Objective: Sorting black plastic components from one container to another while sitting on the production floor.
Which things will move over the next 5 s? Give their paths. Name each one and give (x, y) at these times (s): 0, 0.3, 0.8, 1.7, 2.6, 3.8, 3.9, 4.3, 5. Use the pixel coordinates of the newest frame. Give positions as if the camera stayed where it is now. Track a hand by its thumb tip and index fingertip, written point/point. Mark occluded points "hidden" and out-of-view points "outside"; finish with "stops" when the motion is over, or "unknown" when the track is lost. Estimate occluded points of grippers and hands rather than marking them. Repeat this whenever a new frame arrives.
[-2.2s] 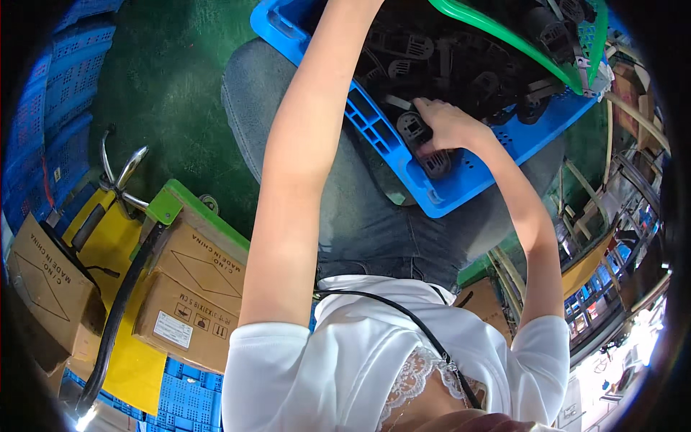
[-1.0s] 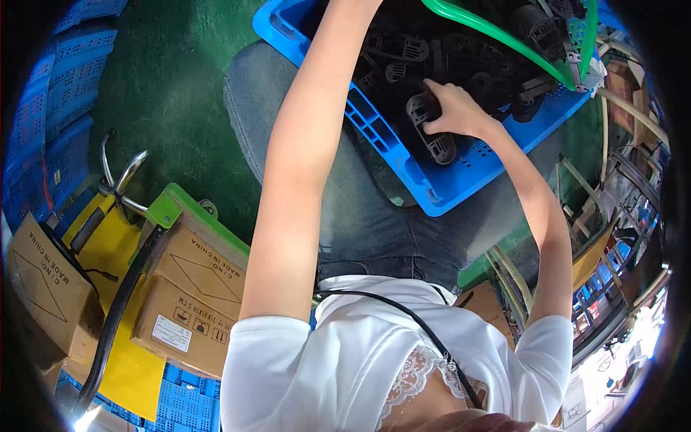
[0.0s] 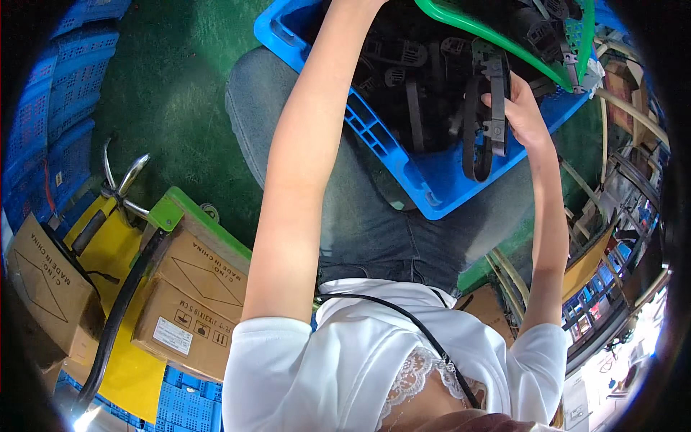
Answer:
green plastic basket: (520, 22) (499, 4) outside (509, 1) (510, 5) (511, 3) (510, 1) outside outside
bunch of black plastic components: (485, 113) (519, 97) hidden hidden hidden hidden hidden hidden hidden
bunch of black plastic components: hidden hidden (416, 97) (416, 97) (411, 96) (431, 88) (443, 96) (450, 59) outside
right hand: (481, 97)/(477, 74) (522, 80)/(520, 54) (525, 73)/(519, 57) (464, 127)/(447, 91) (403, 100)/(411, 80) (433, 84)/(434, 73) (443, 92)/(447, 71) unknown

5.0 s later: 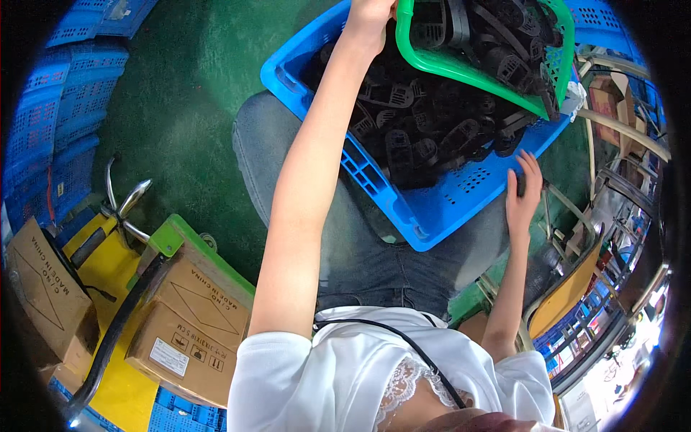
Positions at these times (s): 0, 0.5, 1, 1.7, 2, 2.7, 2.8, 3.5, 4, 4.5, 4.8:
bunch of black plastic components: hidden hidden hidden hidden (427, 115) (430, 114) (430, 114) (519, 92) (465, 33) stops
right hand: (510, 171)/(516, 156) (552, 178)/(558, 165) (451, 105)/(465, 87) (418, 124)/(440, 93) (414, 126)/(438, 93) (412, 130)/(436, 95) (412, 129)/(432, 93) (507, 106)/(520, 87) (494, 49)/(504, 42) (395, 126)/(414, 77) (374, 112)/(395, 84)

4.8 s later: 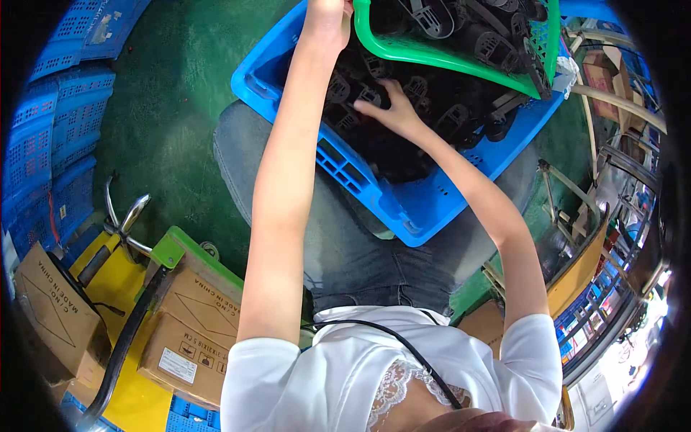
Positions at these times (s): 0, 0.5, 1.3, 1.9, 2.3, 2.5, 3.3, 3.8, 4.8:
green plastic basket: (464, 27) (466, 28) (462, 25) (464, 23) (469, 24) (464, 20) (469, 8) (468, 35) (480, 48)
bunch of black plastic components: (369, 99) (354, 87) (350, 82) (345, 79) (360, 94) (373, 107) (524, 12) hidden hidden
right hand: (356, 108)/(377, 77) (334, 89)/(361, 80) (326, 77)/(369, 79) (313, 85)/(337, 70) (337, 90)/(347, 76) (365, 103)/(367, 86) (545, 11)/(560, 1) (428, 172)/(424, 113) (416, 154)/(402, 146)

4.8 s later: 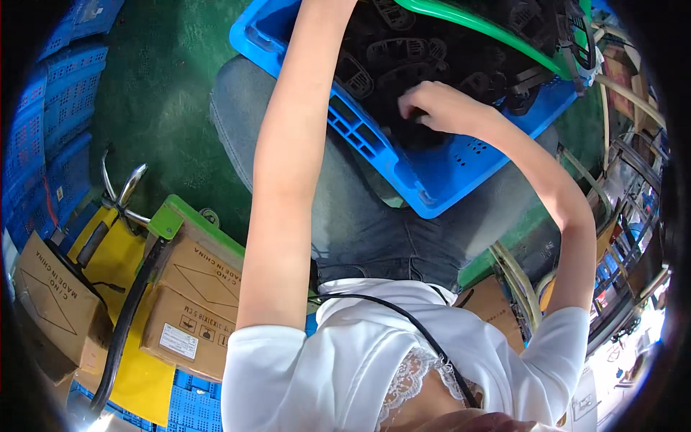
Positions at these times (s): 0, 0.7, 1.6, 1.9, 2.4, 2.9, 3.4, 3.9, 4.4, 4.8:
bunch of black plastic components: (416, 121) (410, 112) (420, 96) (417, 99) (422, 104) (420, 102) (413, 102) (440, 96) (427, 85) (414, 87)
right hand: (432, 120)/(416, 110) (409, 114)/(380, 88) (433, 88)/(418, 74) (431, 88)/(413, 75) (427, 105)/(417, 98) (425, 103)/(417, 93) (416, 85)/(406, 74) (448, 87)/(435, 72) (434, 80)/(415, 60) (421, 70)/(407, 57)

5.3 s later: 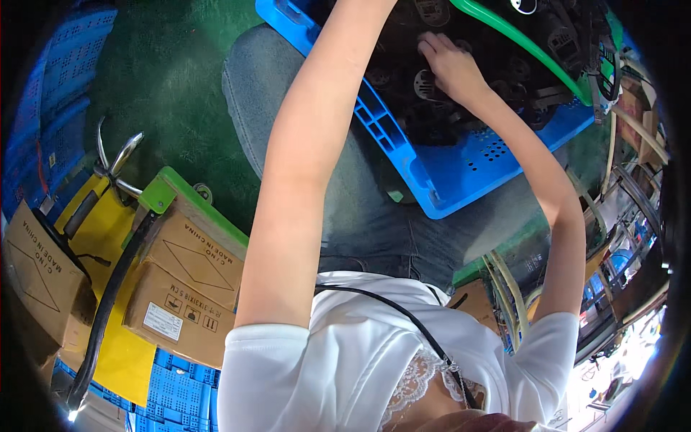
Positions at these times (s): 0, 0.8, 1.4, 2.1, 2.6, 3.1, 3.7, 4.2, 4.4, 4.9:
green plastic basket: (548, 27) (546, 26) (549, 21) outside outside outside (547, 5) stops
bunch of black plastic components: (432, 82) (408, 80) (394, 67) (544, 95) hidden (587, 5) stops
right hand: (440, 70)/(421, 45) (425, 64)/(403, 48) (392, 58)/(383, 35) (551, 89)/(549, 62) unknown

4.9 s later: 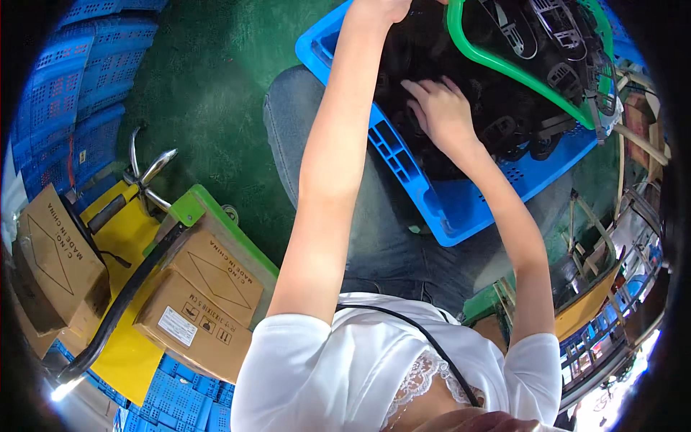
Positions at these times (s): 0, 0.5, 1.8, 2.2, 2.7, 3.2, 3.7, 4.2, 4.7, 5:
green plastic basket: (534, 38) (535, 41) (531, 47) (528, 49) (528, 29) (529, 16) (533, 14) (546, 17) (515, 10) (549, 28)
left hand: outside outside outside outside outside outside outside outside (455, 16)/(450, 11) (464, 9)/(455, 17)
right hand: (412, 104)/(406, 85) (371, 90)/(360, 61) (447, 115)/(455, 86) (436, 139)/(446, 95) (432, 144)/(435, 103) (431, 114)/(430, 79) (432, 103)/(434, 75) (606, 133)/(616, 117) outside (560, 80)/(556, 75)

